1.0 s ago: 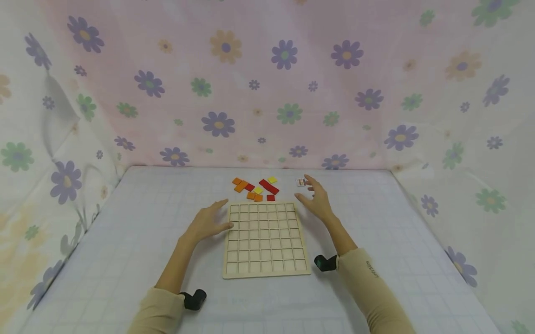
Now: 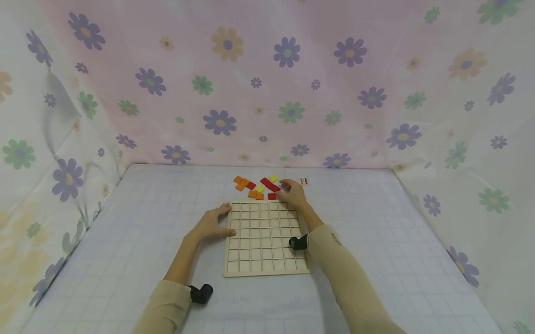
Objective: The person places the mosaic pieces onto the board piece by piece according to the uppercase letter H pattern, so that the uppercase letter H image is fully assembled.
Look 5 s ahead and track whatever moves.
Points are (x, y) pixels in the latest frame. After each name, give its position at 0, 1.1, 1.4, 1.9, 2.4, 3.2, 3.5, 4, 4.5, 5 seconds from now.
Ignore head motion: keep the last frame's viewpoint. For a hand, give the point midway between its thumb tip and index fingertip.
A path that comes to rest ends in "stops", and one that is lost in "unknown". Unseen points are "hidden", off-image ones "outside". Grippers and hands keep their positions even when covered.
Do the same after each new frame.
red square mosaic tile: (276, 189) (278, 190) (275, 189) (258, 199) (249, 210) (247, 212) stops
right hand: (283, 188) (284, 190) (280, 190) (263, 202) (253, 210) (249, 213) (247, 215) (248, 213) (271, 197) (272, 195)

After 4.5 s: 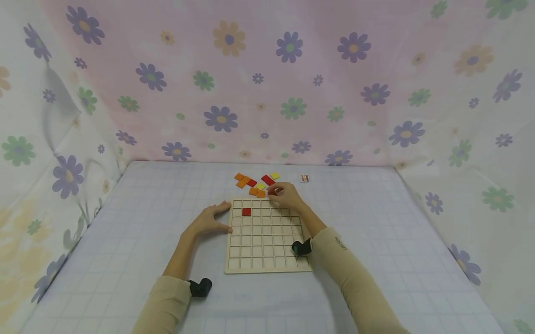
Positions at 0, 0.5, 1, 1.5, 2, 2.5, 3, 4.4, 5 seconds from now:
red square mosaic tile: (273, 193) (273, 191) (276, 190) (277, 190) (272, 194) (256, 209) (247, 218) stops
right hand: (272, 195) (273, 193) (280, 191) (283, 191) (278, 196) (263, 211) (252, 221) (249, 220) (247, 222)

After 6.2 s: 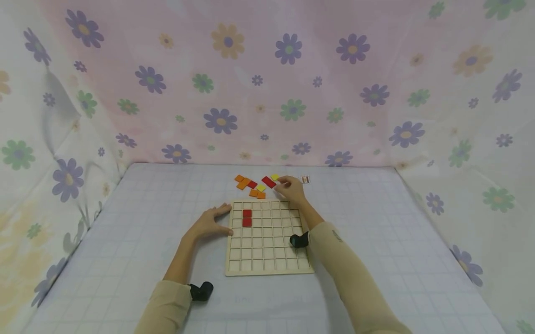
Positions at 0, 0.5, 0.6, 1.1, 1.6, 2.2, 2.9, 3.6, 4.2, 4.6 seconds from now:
red square mosaic tile: (272, 184) (272, 183) (272, 183) (272, 185) (273, 189) (274, 190) (264, 198) (253, 219) (249, 229) (247, 231)
right hand: (280, 184) (279, 184) (278, 184) (278, 186) (278, 190) (279, 190) (270, 200) (257, 222) (253, 231) (250, 232)

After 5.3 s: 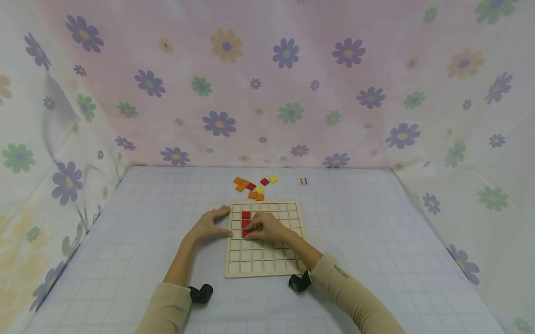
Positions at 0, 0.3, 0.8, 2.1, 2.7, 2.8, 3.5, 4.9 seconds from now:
right hand: (249, 235) (250, 235) (249, 235) (271, 186) (268, 180) (268, 181) (269, 183) (275, 188)

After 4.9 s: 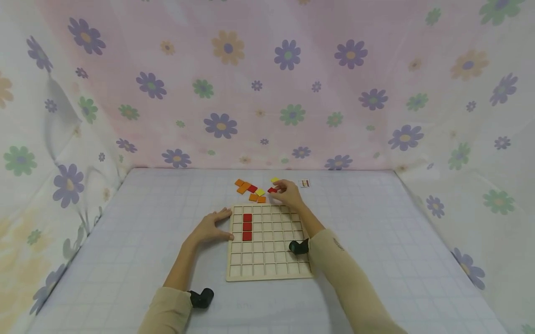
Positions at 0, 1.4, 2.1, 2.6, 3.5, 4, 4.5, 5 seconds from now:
red square mosaic tile: (273, 190) (253, 234) (250, 241) (251, 243) (246, 246) stops
right hand: (276, 190) (256, 235) (254, 243) (252, 245) (248, 247) stops

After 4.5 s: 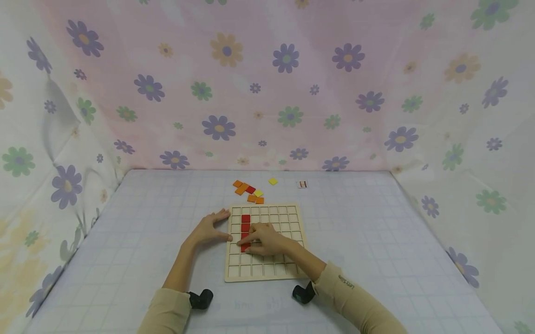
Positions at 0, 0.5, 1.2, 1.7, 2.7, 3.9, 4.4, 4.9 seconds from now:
red square mosaic tile: (251, 190) (251, 190) (251, 190) (251, 190) (252, 189) (269, 189) (270, 191) (265, 206)
right hand: (246, 249) (247, 249) (251, 247) (263, 202) (252, 186) (271, 187) (275, 191) (271, 206)

